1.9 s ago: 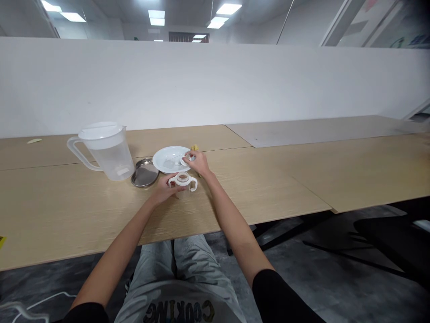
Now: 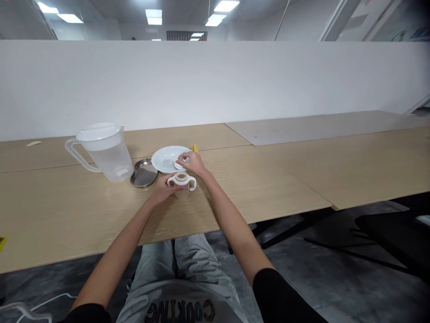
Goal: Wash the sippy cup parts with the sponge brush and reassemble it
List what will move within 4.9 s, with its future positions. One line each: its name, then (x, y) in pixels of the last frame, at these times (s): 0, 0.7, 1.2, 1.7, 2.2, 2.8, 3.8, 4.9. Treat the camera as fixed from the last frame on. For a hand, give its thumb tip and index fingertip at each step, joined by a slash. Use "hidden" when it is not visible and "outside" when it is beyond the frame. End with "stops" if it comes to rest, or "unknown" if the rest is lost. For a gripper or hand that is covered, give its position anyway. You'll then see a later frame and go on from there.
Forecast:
translucent plastic pitcher: (105, 153) (105, 153) (105, 153) (105, 153) (105, 153) (105, 153) (109, 157) (138, 139)
white screw ring: (179, 165) (187, 157) (193, 151) (191, 152) (188, 156) (182, 166) (178, 167) (178, 167)
clear silicone spout: (182, 162) (189, 155) (193, 150) (191, 151) (178, 164) (178, 164) hidden hidden
left hand: (185, 187)/(183, 174) (185, 188)/(182, 175) (185, 188)/(182, 174) (185, 188)/(182, 174) (185, 187)/(182, 174) (184, 191)/(176, 167) (77, 149)/(81, 153) (155, 111)/(150, 115)

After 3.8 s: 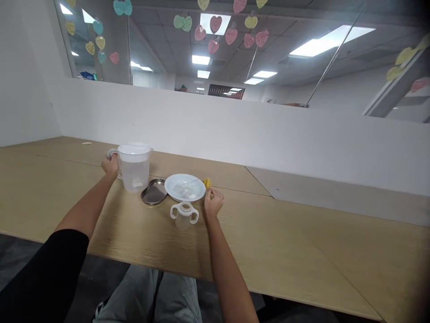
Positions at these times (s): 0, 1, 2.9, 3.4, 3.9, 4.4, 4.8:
translucent plastic pitcher: (134, 167) (162, 160) (132, 165) stops
yellow sponge brush: (208, 187) (208, 187) (212, 189) (210, 187) (212, 189) stops
left hand: (116, 154)/(117, 158) (183, 142)/(178, 143) (114, 149)/(117, 150) (116, 154)/(118, 155) (118, 166)/(112, 155) (188, 190)/(186, 192) (188, 197)/(181, 197)
right hand: (211, 190)/(206, 192) (214, 194)/(210, 197) (208, 195)/(206, 198) (207, 195)/(206, 199) stops

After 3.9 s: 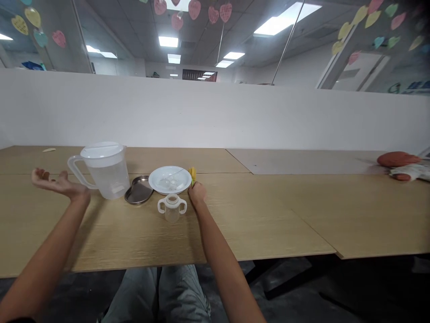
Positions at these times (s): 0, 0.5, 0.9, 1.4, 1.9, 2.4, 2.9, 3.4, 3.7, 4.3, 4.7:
yellow sponge brush: (193, 179) (195, 179) (194, 179) (194, 179) (197, 163) (179, 163) stops
thin weighted straw: hidden hidden (172, 188) (171, 180) (166, 173) (167, 168) (160, 153) (169, 159) stops
left hand: (88, 172)/(77, 161) (173, 183)/(172, 186) (174, 190)/(167, 191) (169, 181)/(168, 178) (168, 171)/(163, 160) (167, 163)/(163, 154) (164, 153)/(159, 148) (171, 159)/(170, 157) stops
right hand: (191, 186)/(193, 187) (193, 186)/(193, 187) (192, 187)/(192, 187) (192, 187)/(192, 188) (195, 176)/(197, 173) (184, 177)/(182, 174) stops

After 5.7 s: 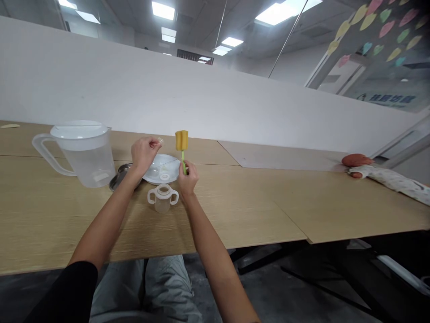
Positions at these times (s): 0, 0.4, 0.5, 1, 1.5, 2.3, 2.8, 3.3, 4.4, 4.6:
yellow sponge brush: (183, 150) (178, 153) (178, 152) (176, 154) (176, 154) (173, 155) (169, 158) (168, 158) (182, 153) (181, 153)
thin weighted straw: (159, 147) (150, 152) (137, 160) (127, 180) hidden hidden hidden (127, 182) stops
clear dome cap: (153, 172) (153, 172) (153, 172) (153, 172) (154, 169) (155, 142) (161, 141) (164, 148) (128, 168) (128, 169)
left hand: (161, 144)/(160, 144) (154, 149)/(152, 149) (146, 152)/(143, 152) (137, 168)/(135, 164) (155, 169)/(156, 165) (161, 139)/(156, 136) (162, 140)/(159, 137) (166, 154)/(167, 143) (131, 169)/(132, 162) (134, 169)/(131, 162)
right hand: (180, 165)/(180, 161) (179, 166)/(178, 163) (179, 166)/(179, 163) (178, 167)/(177, 164) (178, 166)/(177, 164) (175, 170)/(173, 166) (172, 170)/(171, 166) (171, 171)/(171, 166) (182, 167)/(182, 163) (182, 167)/(182, 162)

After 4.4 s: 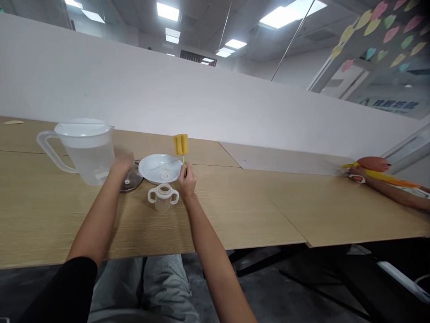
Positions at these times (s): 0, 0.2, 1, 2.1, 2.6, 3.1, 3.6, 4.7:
yellow sponge brush: (183, 153) (182, 153) (185, 152) (184, 153) (174, 157) (167, 161) (174, 158) (180, 155)
clear silicone spout: (163, 169) (163, 169) (164, 169) (163, 158) (165, 139) (157, 141) (160, 143) (133, 173)
left hand: (132, 168)/(133, 161) (135, 168)/(132, 161) (164, 170)/(168, 168) (162, 161)/(165, 155) (165, 140)/(165, 136) (160, 141)/(155, 146) (162, 145)/(162, 143) (137, 171)/(133, 166)
right hand: (182, 167)/(183, 163) (182, 167)/(183, 163) (184, 167)/(184, 162) (184, 166)/(184, 162) (176, 169)/(175, 164) (172, 172)/(171, 166) (177, 170)/(177, 164) (181, 168)/(181, 162)

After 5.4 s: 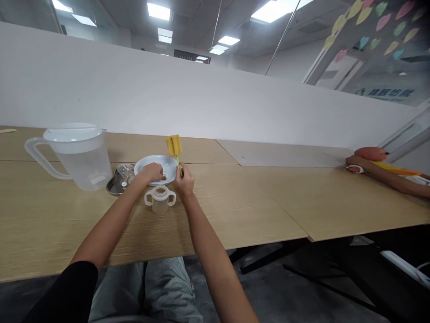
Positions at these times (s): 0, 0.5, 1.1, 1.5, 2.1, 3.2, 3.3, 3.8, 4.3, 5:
yellow sponge brush: (177, 155) (178, 155) (168, 162) (172, 157) (176, 156) (177, 157) (177, 157) (177, 157) (176, 154) (175, 149)
two-handled sippy cup body: (160, 199) (160, 199) (160, 199) (160, 199) (160, 199) (160, 199) (160, 199) (160, 199) (164, 185) (169, 165)
white screw ring: (163, 177) (161, 158) (162, 146) (162, 140) (147, 146) (130, 179) stops
left hand: (165, 179)/(162, 177) (163, 159)/(161, 160) (164, 150)/(159, 134) (165, 148)/(161, 129) (147, 151)/(149, 136) (129, 182)/(134, 177) (129, 183)/(133, 178) (131, 176)/(133, 170) unknown
right hand: (178, 168)/(178, 162) (178, 168)/(179, 163) (171, 172)/(170, 165) (175, 170)/(173, 164) (178, 168)/(177, 162) stops

